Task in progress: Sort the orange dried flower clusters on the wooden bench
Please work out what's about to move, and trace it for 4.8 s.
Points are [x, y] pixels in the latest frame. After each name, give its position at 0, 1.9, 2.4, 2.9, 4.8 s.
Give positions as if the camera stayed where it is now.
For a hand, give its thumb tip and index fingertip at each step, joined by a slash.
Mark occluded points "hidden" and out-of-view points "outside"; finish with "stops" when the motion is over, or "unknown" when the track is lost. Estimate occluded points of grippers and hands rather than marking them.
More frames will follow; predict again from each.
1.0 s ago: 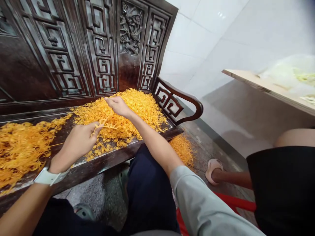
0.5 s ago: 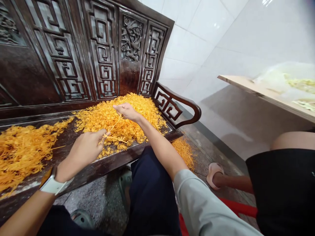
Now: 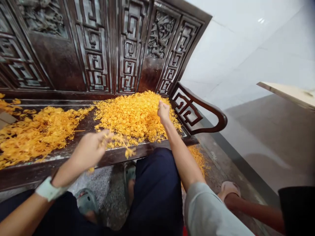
branched orange flower sprig: [117, 140] [79, 101] [70, 104] [75, 105] hidden
left hand: [110, 136]/[110, 142] [85, 100]/[87, 108] [80, 99]/[85, 105] [87, 103]/[88, 110] unknown
right hand: [157, 92]/[161, 105] [114, 148]/[123, 146] [127, 102]/[118, 109] [110, 112]/[114, 115] [108, 114]/[114, 118]

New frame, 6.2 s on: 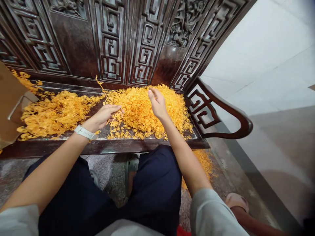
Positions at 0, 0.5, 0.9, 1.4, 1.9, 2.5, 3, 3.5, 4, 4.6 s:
branched orange flower sprig: [109, 108] [116, 121] [122, 123] [124, 112] [123, 158] [109, 125] [130, 145] [116, 127] [128, 144] [108, 103]
left hand: [124, 107]/[123, 114] [132, 113]/[128, 120] [136, 116]/[130, 123] [135, 112]/[128, 119] [147, 142]/[135, 150] [128, 117]/[123, 125] [153, 139]/[141, 149] [130, 121]/[127, 129] [142, 129]/[137, 143] [111, 97]/[120, 106]
right hand: [147, 92]/[146, 90] [128, 94]/[135, 96] [141, 82]/[140, 96] [146, 72]/[140, 89] unknown

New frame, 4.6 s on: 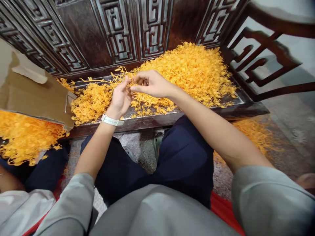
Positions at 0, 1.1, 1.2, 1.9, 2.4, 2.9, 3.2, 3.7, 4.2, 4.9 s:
branched orange flower sprig: [121, 77] [113, 76] [113, 75] [119, 78] [111, 78] [108, 82] [127, 84] hidden hidden hidden
left hand: [122, 72]/[133, 80] [115, 71]/[118, 84] [113, 69]/[118, 81] [117, 70]/[126, 80] [114, 72]/[119, 83] [116, 77]/[121, 77] [137, 83]/[143, 82] unknown
right hand: [129, 91]/[136, 88] [126, 89]/[136, 91] [127, 91]/[137, 92] [140, 77]/[146, 81] [124, 98]/[131, 96] [148, 67]/[149, 68] [142, 98]/[144, 97] [296, 147]/[267, 147] [191, 149]/[190, 155] [108, 108]/[111, 100]

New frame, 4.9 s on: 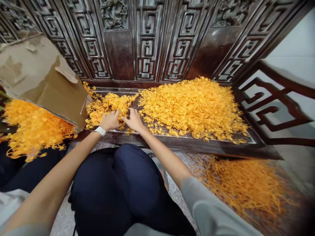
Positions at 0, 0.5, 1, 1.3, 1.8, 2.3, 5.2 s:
tangled clump of orange flower sprigs: [109, 108] [117, 106] [115, 102] [107, 95] [109, 97] [113, 86] [117, 114]
left hand: [123, 124]/[118, 111] [119, 118]/[111, 111] [113, 114]/[104, 112] [105, 110]/[89, 109] [104, 115]/[90, 109] unknown
right hand: [123, 118]/[127, 111] [131, 108]/[132, 107] [122, 85]/[130, 92] [116, 71]/[118, 78] [105, 73]/[112, 74] [106, 64]/[109, 61] [100, 68]/[91, 67]

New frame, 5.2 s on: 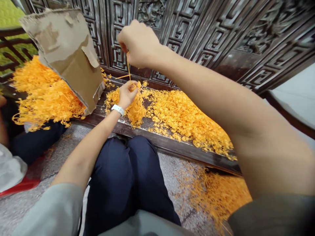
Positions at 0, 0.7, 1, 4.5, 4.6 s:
tangled clump of orange flower sprigs: [130, 105] [123, 105] [124, 101] [180, 102] [180, 102]
thin orange flower sprig: [129, 73] [179, 56] [204, 48] [312, 155] [288, 153]
left hand: [138, 87]/[137, 84] [127, 99]/[124, 97] [128, 84]/[121, 77] unknown

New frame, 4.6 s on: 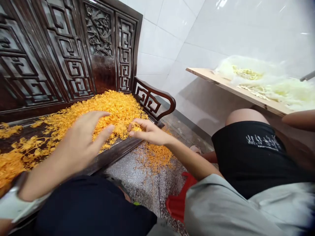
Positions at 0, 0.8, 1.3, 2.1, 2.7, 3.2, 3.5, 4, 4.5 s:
thin orange flower sprig: [135, 128] [139, 184] [121, 164] [84, 134] [75, 131] [77, 132] [77, 132] [79, 131] [88, 128]
left hand: [109, 128]/[106, 117] [132, 187]/[120, 197] [105, 177]/[107, 190] [86, 134]/[88, 136] [80, 128]/[80, 134] [83, 129]/[81, 137] [83, 128]/[83, 136] [83, 129]/[83, 137] [87, 131]/[87, 138]
right hand: [129, 136]/[131, 133] [145, 188]/[150, 183] [158, 143]/[159, 146] [81, 140]/[82, 121] [95, 114]/[101, 108] [94, 117]/[102, 119] [97, 122]/[100, 115] [100, 120]/[108, 121] [90, 123]/[92, 127]

